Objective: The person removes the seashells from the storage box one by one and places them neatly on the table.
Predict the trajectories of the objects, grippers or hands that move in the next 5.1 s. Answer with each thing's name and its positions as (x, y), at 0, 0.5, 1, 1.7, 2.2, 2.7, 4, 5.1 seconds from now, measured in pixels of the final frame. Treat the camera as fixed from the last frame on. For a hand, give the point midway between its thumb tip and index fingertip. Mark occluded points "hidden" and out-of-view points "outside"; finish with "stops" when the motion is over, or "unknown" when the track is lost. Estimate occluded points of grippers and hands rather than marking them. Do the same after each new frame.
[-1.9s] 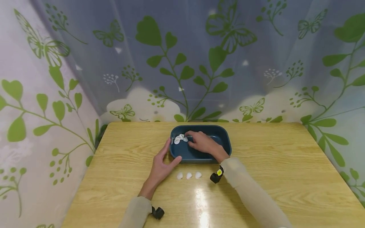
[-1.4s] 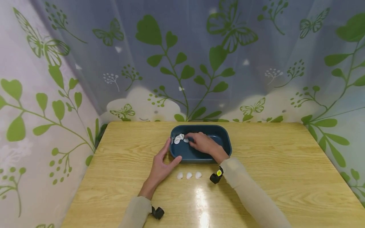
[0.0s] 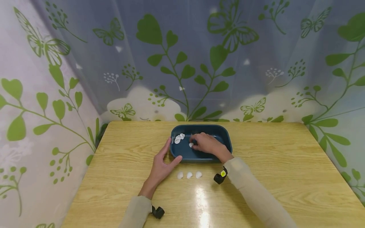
small white seashell: (191, 145) (194, 148) (196, 150) (200, 150) (201, 159) (204, 174) stops
right hand: (190, 144) (193, 147) (195, 150) (199, 149) (201, 159) (204, 171) (205, 172) (196, 147)

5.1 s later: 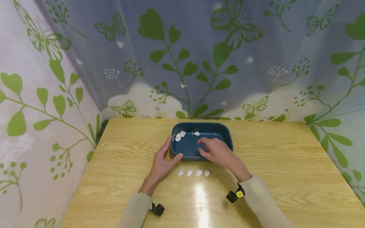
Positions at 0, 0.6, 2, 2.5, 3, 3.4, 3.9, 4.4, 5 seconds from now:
small white seashell: (183, 133) (183, 133) (181, 137) (183, 141) (186, 147) (185, 147) (186, 149) (190, 150) (192, 148)
right hand: (197, 146) (190, 138) (182, 136) (183, 140) (188, 146) (187, 144) (186, 147) (189, 148) (192, 147)

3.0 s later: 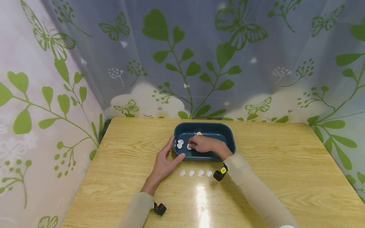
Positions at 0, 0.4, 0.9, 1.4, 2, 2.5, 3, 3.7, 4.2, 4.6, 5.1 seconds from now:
small white seashell: (189, 147) (187, 147) (189, 149) (192, 150) (194, 148) (196, 149) (193, 158) (187, 176) (184, 183) stops
right hand: (190, 146) (189, 144) (188, 147) (191, 148) (194, 147) (195, 147) (193, 157) (188, 174) (185, 180) stops

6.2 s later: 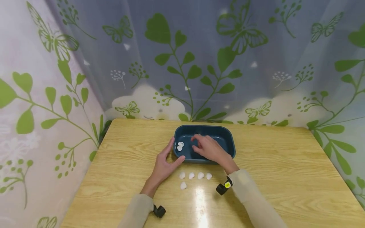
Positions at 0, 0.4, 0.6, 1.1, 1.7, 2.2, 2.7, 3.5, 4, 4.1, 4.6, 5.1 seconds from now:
small white seashell: (181, 144) (181, 144) (181, 144) (181, 144) (183, 144) (185, 144) (188, 145) (189, 147) (189, 149) (190, 149) (191, 150) (193, 149)
right hand: (191, 143) (186, 142) (184, 142) (182, 143) (183, 142) (184, 143) (188, 144) (188, 144) (190, 146) (190, 146) (191, 147) (193, 148)

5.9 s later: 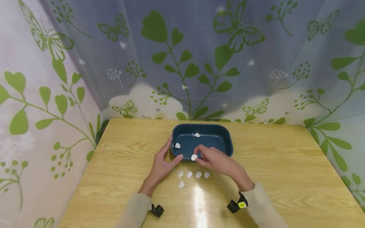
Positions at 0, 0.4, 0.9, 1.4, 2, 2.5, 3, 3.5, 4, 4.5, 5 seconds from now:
small white seashell: (194, 157) (193, 168) (190, 180) (190, 184) stops
right hand: (194, 155) (194, 165) (191, 176) (190, 181) (190, 178) (194, 165) (193, 153) (186, 148) (178, 144) stops

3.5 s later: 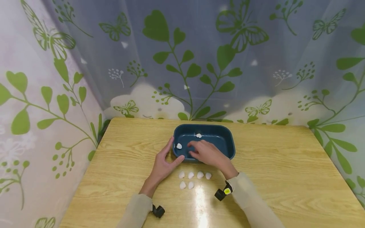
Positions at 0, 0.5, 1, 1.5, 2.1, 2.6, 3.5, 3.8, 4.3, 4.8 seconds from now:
small white seashell: (179, 146) (179, 146) (179, 147) (180, 146) (183, 146) (186, 147) (192, 149) (195, 148) (199, 150) (201, 161)
right hand: (188, 148) (180, 145) (179, 146) (181, 145) (183, 142) (185, 145) (192, 147) (195, 146) (198, 149) (201, 159)

